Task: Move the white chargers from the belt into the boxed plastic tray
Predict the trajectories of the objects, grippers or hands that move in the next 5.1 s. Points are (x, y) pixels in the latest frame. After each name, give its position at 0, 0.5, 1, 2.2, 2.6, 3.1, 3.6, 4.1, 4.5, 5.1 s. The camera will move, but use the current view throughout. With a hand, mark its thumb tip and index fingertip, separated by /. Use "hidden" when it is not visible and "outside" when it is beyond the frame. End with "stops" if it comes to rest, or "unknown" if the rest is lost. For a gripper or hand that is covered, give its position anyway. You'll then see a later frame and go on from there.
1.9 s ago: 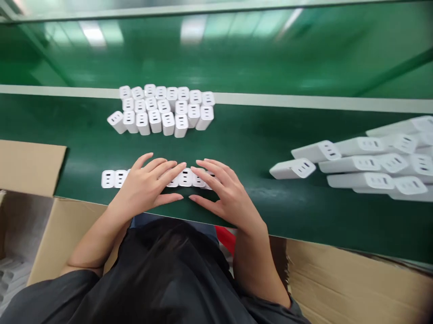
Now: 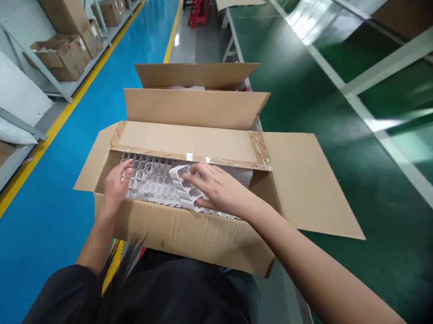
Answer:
bunch of white chargers: (189, 187) (151, 173) (154, 176) hidden hidden hidden hidden hidden hidden hidden
bunch of white chargers: outside outside outside outside outside outside (358, 292) (205, 192) (163, 187) (145, 185)
left hand: (132, 169)/(134, 162) (113, 167)/(116, 166) (114, 167)/(117, 167) (271, 241)/(293, 238) unknown
right hand: (200, 192)/(185, 178) (160, 175)/(151, 178) (170, 174)/(157, 175) unknown

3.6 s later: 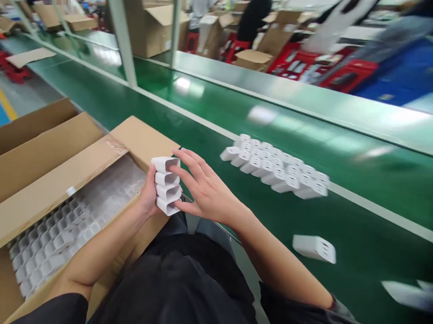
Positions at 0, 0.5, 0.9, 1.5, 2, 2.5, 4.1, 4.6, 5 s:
bunch of white chargers: (167, 185) (123, 203) (106, 231) (91, 250) hidden hidden hidden hidden hidden
single white charger: (315, 248) hidden hidden hidden hidden hidden (314, 238) (316, 228) (335, 228)
right hand: (173, 196)/(168, 171) (110, 203)/(86, 209) (90, 231)/(75, 246) (73, 244)/(62, 262) (116, 208)/(109, 209) (163, 209)/(152, 201) (309, 242)/(316, 227) (311, 230)/(323, 221) (323, 219)/(334, 209)

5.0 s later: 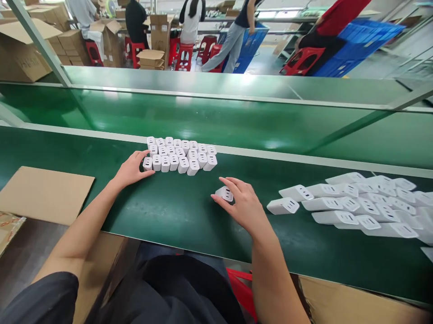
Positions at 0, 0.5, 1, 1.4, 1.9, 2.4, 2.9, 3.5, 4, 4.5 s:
row of white chargers: (170, 164) (175, 165) (177, 201) (173, 201) (182, 202) (181, 202) (181, 202) (172, 202) (171, 203) (157, 204)
left hand: (153, 172)/(150, 152) (166, 170)/(168, 158) (169, 211)/(172, 191) (155, 213)/(149, 182) (173, 212)/(169, 186) (173, 211)/(169, 188) (172, 210)/(170, 191) (152, 210)/(145, 184) (129, 216)/(124, 187) (152, 219)/(139, 181)
right hand: (216, 193)/(220, 179) (173, 182)/(173, 162) (178, 221)/(178, 200) (173, 217)/(172, 200) (185, 211)/(189, 192) (193, 215)/(194, 195) (189, 214)/(190, 198) (143, 220)/(148, 191) (143, 212)/(130, 178) (174, 214)/(162, 187)

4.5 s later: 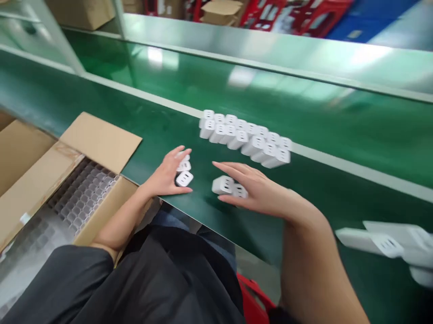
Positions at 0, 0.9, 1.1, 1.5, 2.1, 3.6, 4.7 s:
single white charger: (288, 199) (288, 199) (288, 199) (288, 199) (288, 199) (288, 199) (239, 210)
row of white chargers: (205, 180) (198, 182) (200, 183) (209, 185) (212, 191) (208, 187) (210, 187)
left hand: (194, 193)/(193, 151) (199, 189)/(185, 161) (194, 190)/(181, 156) (191, 188)/(185, 158) (192, 193)/(202, 175) (207, 194)/(210, 175) (200, 193)/(207, 174)
right hand: (222, 196)/(216, 165) (194, 191)/(190, 165) (200, 191)/(199, 167) (203, 191)/(204, 168) (211, 197)/(203, 183) (240, 211)/(241, 190) (241, 212)/(244, 196)

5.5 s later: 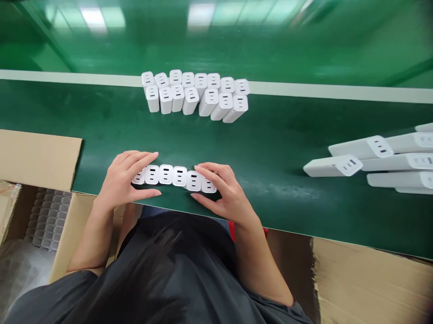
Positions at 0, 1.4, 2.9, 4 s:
left hand: (161, 191)/(158, 155) (137, 185)/(131, 156) (144, 183)/(143, 164) (141, 184)/(140, 165)

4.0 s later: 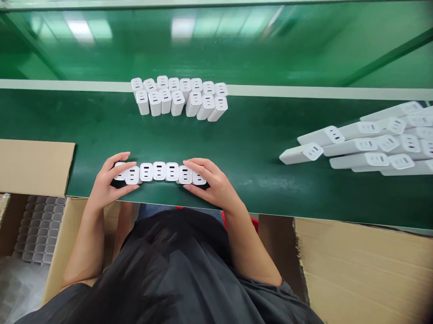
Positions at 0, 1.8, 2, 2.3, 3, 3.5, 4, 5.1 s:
row of white chargers: (153, 172) (160, 172) (160, 172) (160, 172) (154, 167) (141, 158) (136, 156) (136, 156)
row of white chargers: (179, 103) (179, 103) (179, 103) (179, 103) (179, 103) (179, 103) (178, 103) (237, 162)
right hand: (186, 183)/(183, 163) (319, 108)/(332, 93) (338, 90)/(343, 88) (270, 95)/(282, 78) (162, 175)/(157, 159) (151, 155)/(145, 130) (182, 122)/(182, 100) (243, 177)/(243, 162)

